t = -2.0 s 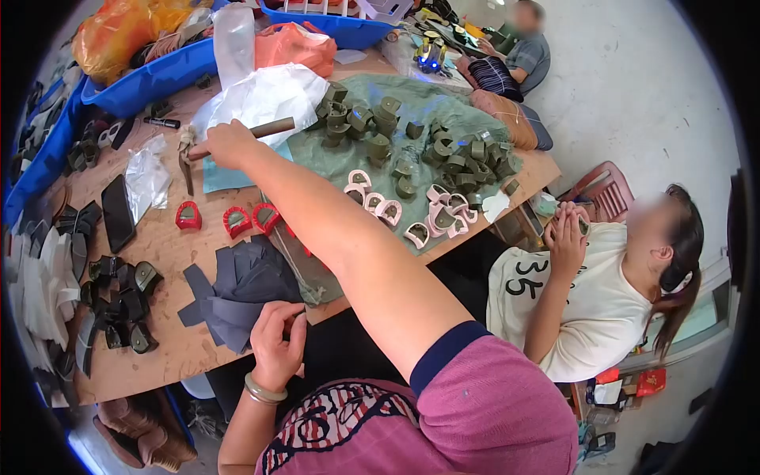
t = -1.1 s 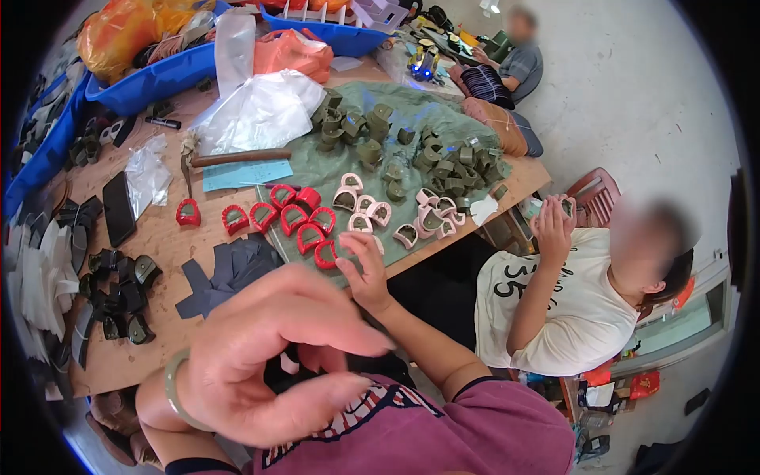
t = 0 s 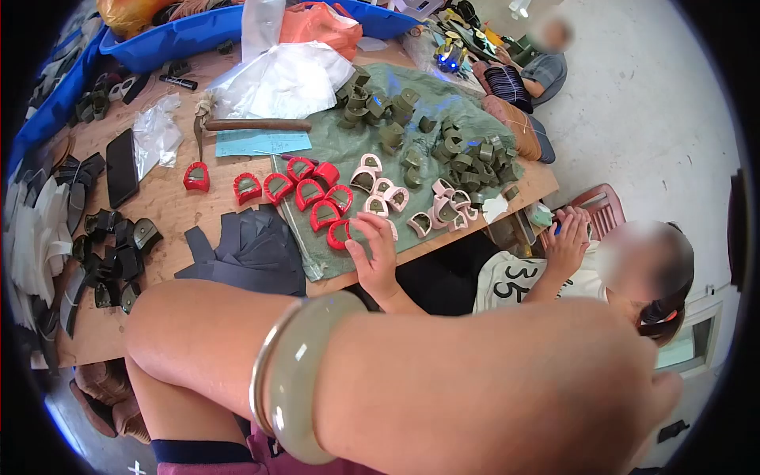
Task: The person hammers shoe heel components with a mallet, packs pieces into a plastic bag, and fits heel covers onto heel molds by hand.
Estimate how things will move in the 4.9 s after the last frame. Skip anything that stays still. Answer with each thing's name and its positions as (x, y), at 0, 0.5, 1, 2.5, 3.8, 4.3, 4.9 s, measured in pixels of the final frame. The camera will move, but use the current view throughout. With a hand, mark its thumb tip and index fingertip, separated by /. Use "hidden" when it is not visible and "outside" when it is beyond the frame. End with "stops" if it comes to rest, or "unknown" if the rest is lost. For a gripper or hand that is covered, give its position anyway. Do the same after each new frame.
left hand: (411, 397)/(384, 388) (363, 386)/(334, 387) (286, 450)/(227, 460) unknown

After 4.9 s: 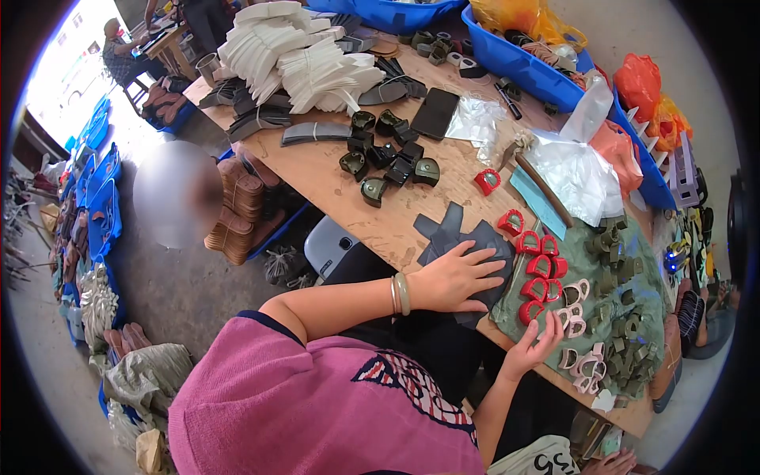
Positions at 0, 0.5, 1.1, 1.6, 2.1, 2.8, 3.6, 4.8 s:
red-covered shoe heel: (558, 266) (558, 266) (558, 266) (558, 266) (557, 264) (558, 233) (562, 259) (562, 259)
right hand: (538, 322)/(551, 313) (537, 321)/(550, 313) (535, 318)/(547, 309) (533, 316)/(547, 309) (552, 272)/(565, 261) (562, 244)/(571, 227) (524, 322)/(538, 302) (545, 322)/(549, 300)

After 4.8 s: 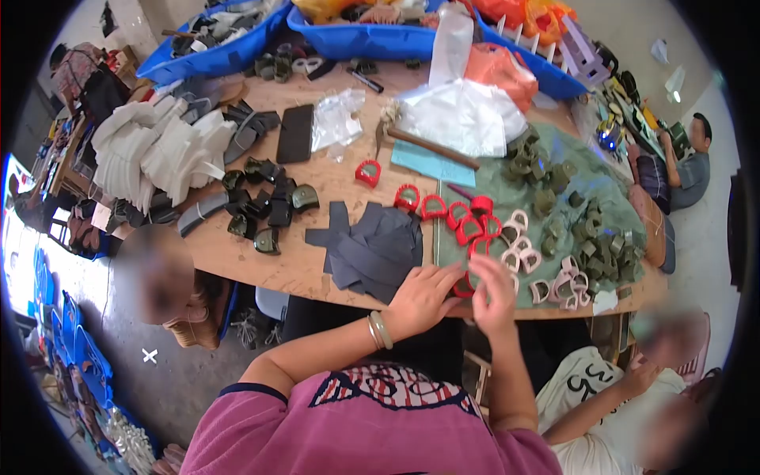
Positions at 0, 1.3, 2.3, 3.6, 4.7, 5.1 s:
wooden-handled hammer with cloth-wrapped head: (422, 142) (491, 186) (509, 291) (526, 305) (519, 285) (462, 131)
right hand: (484, 282)/(475, 262) (478, 190)/(470, 182) (505, 301)/(519, 279) (497, 306)/(509, 290) (509, 292)/(522, 270) (460, 144)/(459, 122)

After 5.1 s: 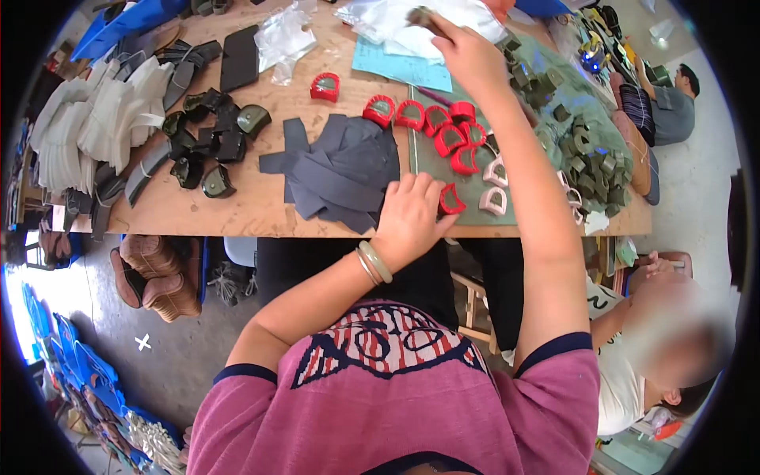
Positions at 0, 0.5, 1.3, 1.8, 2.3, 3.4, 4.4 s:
wooden-handled hammer with cloth-wrapped head: (437, 26) (380, 29) (406, 40) (406, 40) (397, 34) (523, 215) (536, 242)
red-covered shoe heel: (450, 199) (451, 197) (441, 177) (448, 173) stops
red-covered shoe heel: (379, 110) (379, 110) (379, 110) (379, 110) (380, 172) (444, 205) (446, 211)
left hand: (452, 216)/(444, 186) (449, 213)/(444, 181) (418, 227)/(428, 203) (373, 114)/(377, 92) (379, 166)/(385, 154) (447, 226)/(448, 190) (449, 227)/(443, 201)
right hand: (435, 40)/(432, 17) (381, 34)/(375, 18) (442, 191)/(453, 168) (448, 190)/(456, 170) (403, 37)/(401, 26) (510, 232)/(516, 209) (511, 249)/(532, 225)

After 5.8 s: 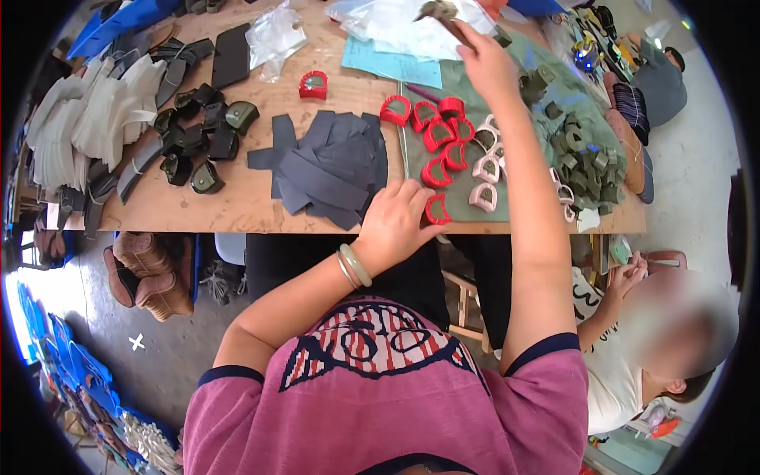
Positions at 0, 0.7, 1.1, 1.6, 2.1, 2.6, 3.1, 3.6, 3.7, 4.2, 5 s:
wooden-handled hammer with cloth-wrapped head: (457, 30) (436, 67) stops
red-covered shoe heel: (436, 209) (435, 202) (437, 200) (525, 192) (554, 188) (556, 188) (560, 183) (517, 200) (477, 205) (451, 191) (453, 194)
left hand: (437, 227)/(433, 195) (433, 216)/(430, 185) (426, 220)/(433, 189) (516, 206)/(543, 180) (479, 225)/(495, 203) (462, 221)/(472, 201) (461, 221)/(472, 202) (462, 222)/(472, 206) (460, 219)/(470, 203) (435, 259)/(447, 249) (335, 65)/(329, 56)
right hand: (460, 49)/(457, 22) (456, 193)/(468, 166) (434, 217)/(466, 185) (533, 208)/(530, 180) (566, 205)/(564, 184) (570, 204)/(566, 184) (573, 199)/(570, 179) (536, 202)/(529, 188) (501, 201)/(494, 190) (456, 188)/(461, 178) (440, 198)/(470, 178)

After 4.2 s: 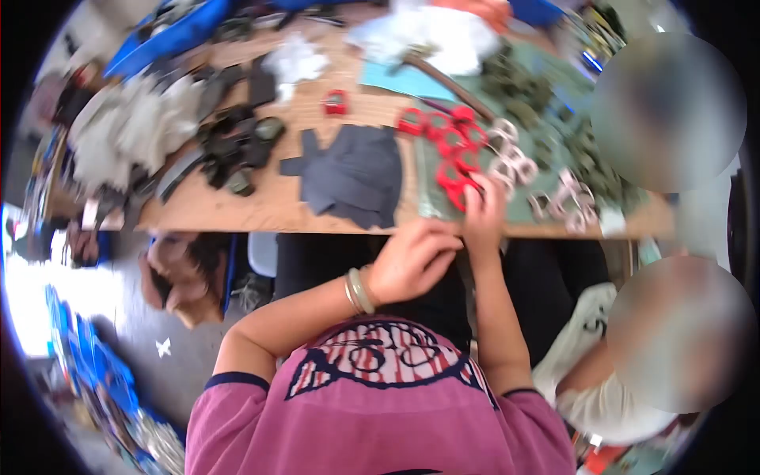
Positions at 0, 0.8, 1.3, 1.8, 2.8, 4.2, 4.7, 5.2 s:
red-covered shoe heel: (464, 194) (465, 196) (460, 195) (464, 195) hidden (449, 204) (449, 204) hidden
small clear plastic bag: (294, 62) (294, 62) (304, 57) (331, 27) (468, 196) (382, 260) (374, 255) (369, 219)
left hand: (445, 255)/(454, 242) (349, 83)/(344, 76) (299, 49)/(285, 36) (325, 12)/(323, 21) (449, 196)/(452, 203) (380, 271)/(362, 262) (365, 258)/(368, 271) (310, 259)/(297, 253)
right hand: (468, 190)/(472, 180) (452, 199)/(478, 177) (454, 201)/(473, 180) (457, 201)/(473, 180) (480, 198)/(474, 199) (377, 251)/(377, 234) (380, 271)/(381, 242) (443, 193)/(432, 179)

